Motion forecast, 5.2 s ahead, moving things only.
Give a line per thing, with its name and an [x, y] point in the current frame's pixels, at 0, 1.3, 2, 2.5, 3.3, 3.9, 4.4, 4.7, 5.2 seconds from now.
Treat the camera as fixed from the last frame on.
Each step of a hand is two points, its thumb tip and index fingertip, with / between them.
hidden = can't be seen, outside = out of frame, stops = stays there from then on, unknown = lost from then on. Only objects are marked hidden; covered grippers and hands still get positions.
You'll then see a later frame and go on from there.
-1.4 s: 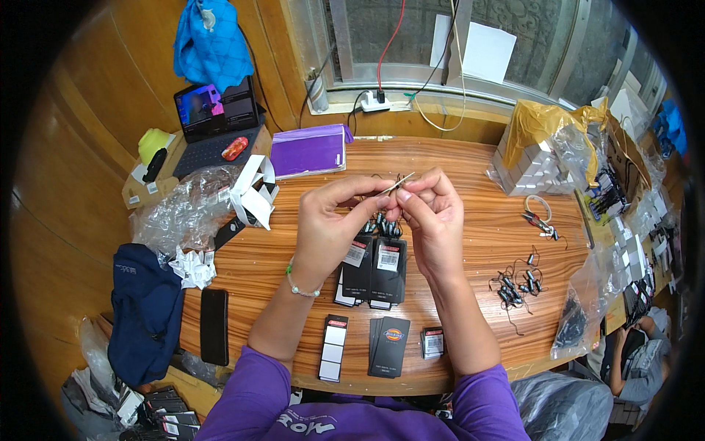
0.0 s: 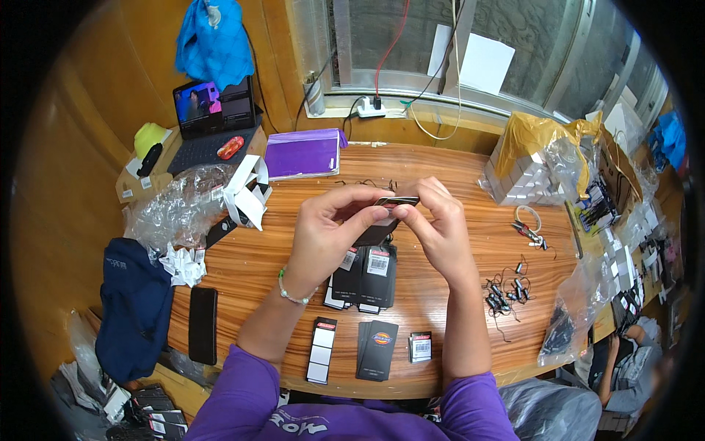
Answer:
black hang tag with barcode label: [381, 224] [396, 232] [478, 256] [457, 281] [420, 258] [399, 269] [381, 265] [436, 252] [440, 241]
long white label tag: [321, 351] [321, 351] [321, 351] [317, 351] [397, 228] [415, 205] [368, 186] [395, 226] hidden
left hand: [383, 211]/[387, 193] [398, 228]/[408, 210] [322, 350]/[323, 314] [309, 349]/[309, 342] [397, 223]/[404, 192] [395, 224]/[412, 210] [386, 225]/[406, 219] [399, 226]/[402, 217] [422, 248]/[422, 235]
right hand: [393, 211]/[400, 203] [497, 170]/[484, 169] [556, 186]/[540, 175] [509, 203]/[500, 183] [424, 209]/[430, 177] [419, 210]/[423, 177] [446, 188]/[438, 187] [519, 178]/[508, 172] [515, 177]/[508, 170]

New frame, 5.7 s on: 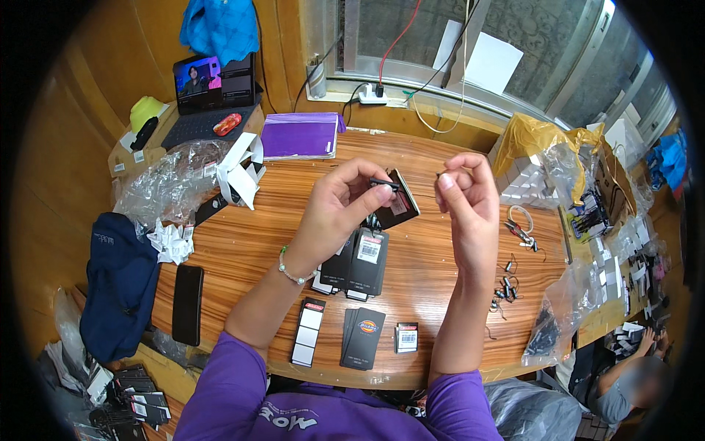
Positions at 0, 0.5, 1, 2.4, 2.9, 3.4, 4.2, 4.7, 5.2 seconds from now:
black hang tag with barcode label: [398, 201] [379, 215] [385, 226] [401, 220] [395, 212] [364, 238] [335, 246] [336, 260] [336, 260]
long white label tag: hidden hidden hidden hidden [374, 252] [339, 269] hidden hidden hidden
left hand: [388, 190]/[387, 183] [387, 188]/[383, 189] [385, 198]/[381, 203] [402, 207]/[386, 169] [405, 210]/[397, 156] [371, 234]/[378, 208] [352, 282]/[347, 240] [365, 344]/[370, 308] [360, 354]/[369, 315]
right hand: [444, 177]/[449, 163] [409, 194]/[412, 174] [401, 212]/[410, 174] [443, 162]/[422, 173] [455, 161]/[436, 154] [453, 156]/[443, 159] [362, 167]/[356, 172] [394, 208]/[388, 201] [411, 337]/[414, 318]

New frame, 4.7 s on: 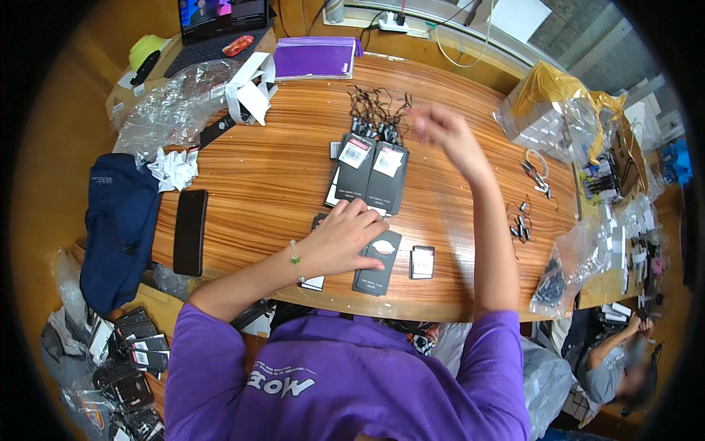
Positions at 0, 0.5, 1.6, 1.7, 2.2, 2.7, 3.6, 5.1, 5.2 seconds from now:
black hang tag card: [377, 262] [373, 267] [398, 80] [369, 70] [356, 64] [384, 87] [422, 132] [413, 84] [413, 84]
small barcode tag: [422, 262] [422, 261] [372, 47] [338, 37] [333, 39] [380, 76] [427, 127] [414, 72] [414, 71]
black string with plastic seal: hidden hidden hidden hidden [503, 228] [566, 178] [439, 103] [442, 91] [441, 92]
left hand: [378, 268]/[384, 229] [372, 279]/[384, 236] [339, 31]/outside [297, 34]/outside [288, 36]/outside [356, 74]/[363, 48] [422, 122]/[430, 117] [405, 74]/[405, 48] [408, 74]/[408, 48]
right hand: [416, 124]/[408, 118] [425, 264]/[429, 243] [512, 244]/[513, 240] [507, 240]/[507, 235] [509, 231]/[512, 229] [571, 177]/[569, 159] [499, 85]/[499, 73] [446, 97]/[449, 101] [446, 98]/[449, 100]

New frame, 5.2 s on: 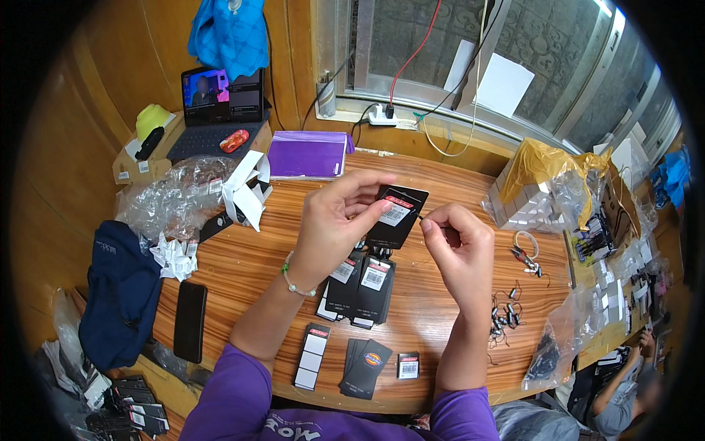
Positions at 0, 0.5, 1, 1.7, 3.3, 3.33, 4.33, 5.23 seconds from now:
black hang tag card: [394, 218] [400, 222] [412, 203] [404, 218] [506, 290] [494, 292] [438, 273] [411, 259]
small barcode tag: [394, 209] [404, 217] hidden hidden hidden hidden [435, 266] hidden
black string with plastic seal: [423, 218] [416, 235] [409, 251] [412, 254] [520, 277] [509, 285] hidden [411, 248]
long white label tag: [312, 357] [312, 357] [312, 357] [312, 357] [312, 357] [313, 360] [414, 233] [390, 232]
left hand: [390, 204]/[390, 175] [396, 214]/[403, 193] [398, 218]/[406, 199] [398, 215]/[403, 198] [310, 357]/[316, 315] [310, 359]/[316, 317] [408, 212]/[404, 194] [408, 221]/[409, 201]
right hand: [428, 225]/[431, 226] [423, 221]/[427, 222] [420, 211]/[414, 214] [424, 205]/[436, 203] [581, 224]/[570, 216] [577, 224]/[567, 216] [436, 211]/[437, 217] [424, 208]/[424, 215]

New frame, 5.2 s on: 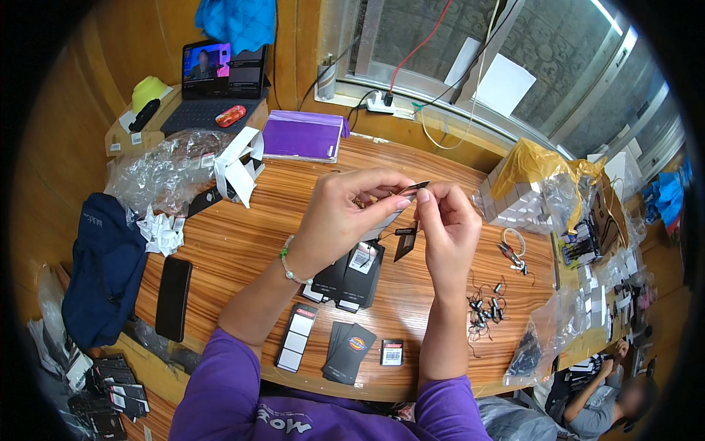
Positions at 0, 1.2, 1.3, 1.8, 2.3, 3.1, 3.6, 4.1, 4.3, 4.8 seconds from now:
black hang tag card: [404, 243] [402, 245] [423, 229] [403, 226] [398, 232] [382, 243] [384, 258] [374, 256] [375, 259] [379, 247]
small barcode tag: hidden hidden hidden hidden [403, 224] hidden hidden [377, 251] [384, 246] [399, 236]
black string with plastic seal: [405, 232] [433, 203] [439, 206] [415, 201] [401, 185] [395, 189] [391, 196] [398, 212] [396, 212] [399, 200]
long white label tag: [388, 212] hidden hidden [424, 237] hidden hidden hidden hidden hidden hidden
left hand: [404, 204]/[407, 184] [422, 217]/[419, 189] [428, 222]/[421, 188] [411, 205]/[417, 192] [401, 188]/[400, 163] [393, 192]/[402, 167] [389, 199]/[399, 178] [398, 219]/[407, 196] [398, 222]/[409, 197] [397, 201]/[403, 179]
right hand: [421, 193]/[420, 199] [486, 193]/[481, 188] [494, 190]/[487, 186] [513, 193]/[508, 188] [416, 202]/[419, 196] [398, 210]/[410, 207] [391, 221]/[406, 216] [393, 229]/[409, 217] [393, 230]/[410, 219] [403, 214]/[409, 190]

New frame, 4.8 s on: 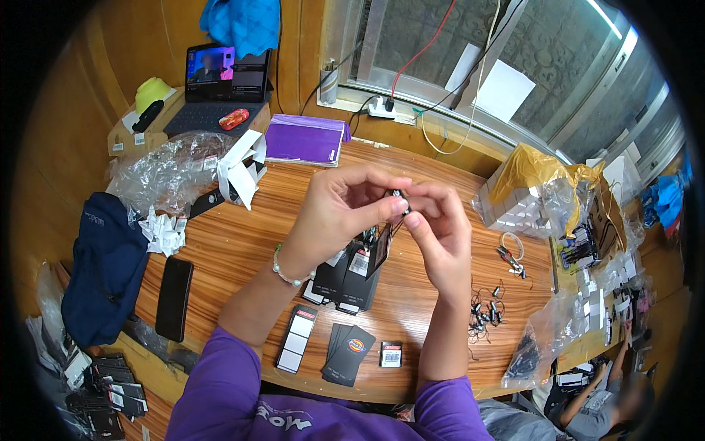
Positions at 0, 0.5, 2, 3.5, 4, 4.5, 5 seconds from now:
black hang tag card: [380, 249] [405, 247] [327, 260] stops
small barcode tag: [399, 239] [411, 231] [332, 247] [332, 245] [332, 245] [332, 245] hidden
black string with plastic seal: [400, 203] [444, 173] [345, 209] hidden hidden hidden hidden
black hang tag card: [351, 353] [351, 353] [351, 353] [359, 366] [383, 350] [395, 347] [395, 347]
small barcode tag: [390, 354] [390, 354] [390, 354] [363, 355] [392, 335] [390, 327] [390, 327]
stack of strung black tags: [325, 282] [325, 282] [325, 282] [325, 282] [325, 282] [325, 282] [308, 290]
left hand: [398, 204]/[404, 182] [409, 208]/[413, 167] [317, 295]/[319, 264] [357, 357]/[365, 342] [382, 340]/[390, 317] [313, 241]/[297, 224] [342, 243]/[339, 246]
right hand: [403, 216]/[409, 194] [449, 180]/[438, 167] [354, 166]/[352, 166] [371, 356]/[377, 340] [398, 341]/[407, 318] [388, 292]/[403, 269] [362, 252]/[361, 254]

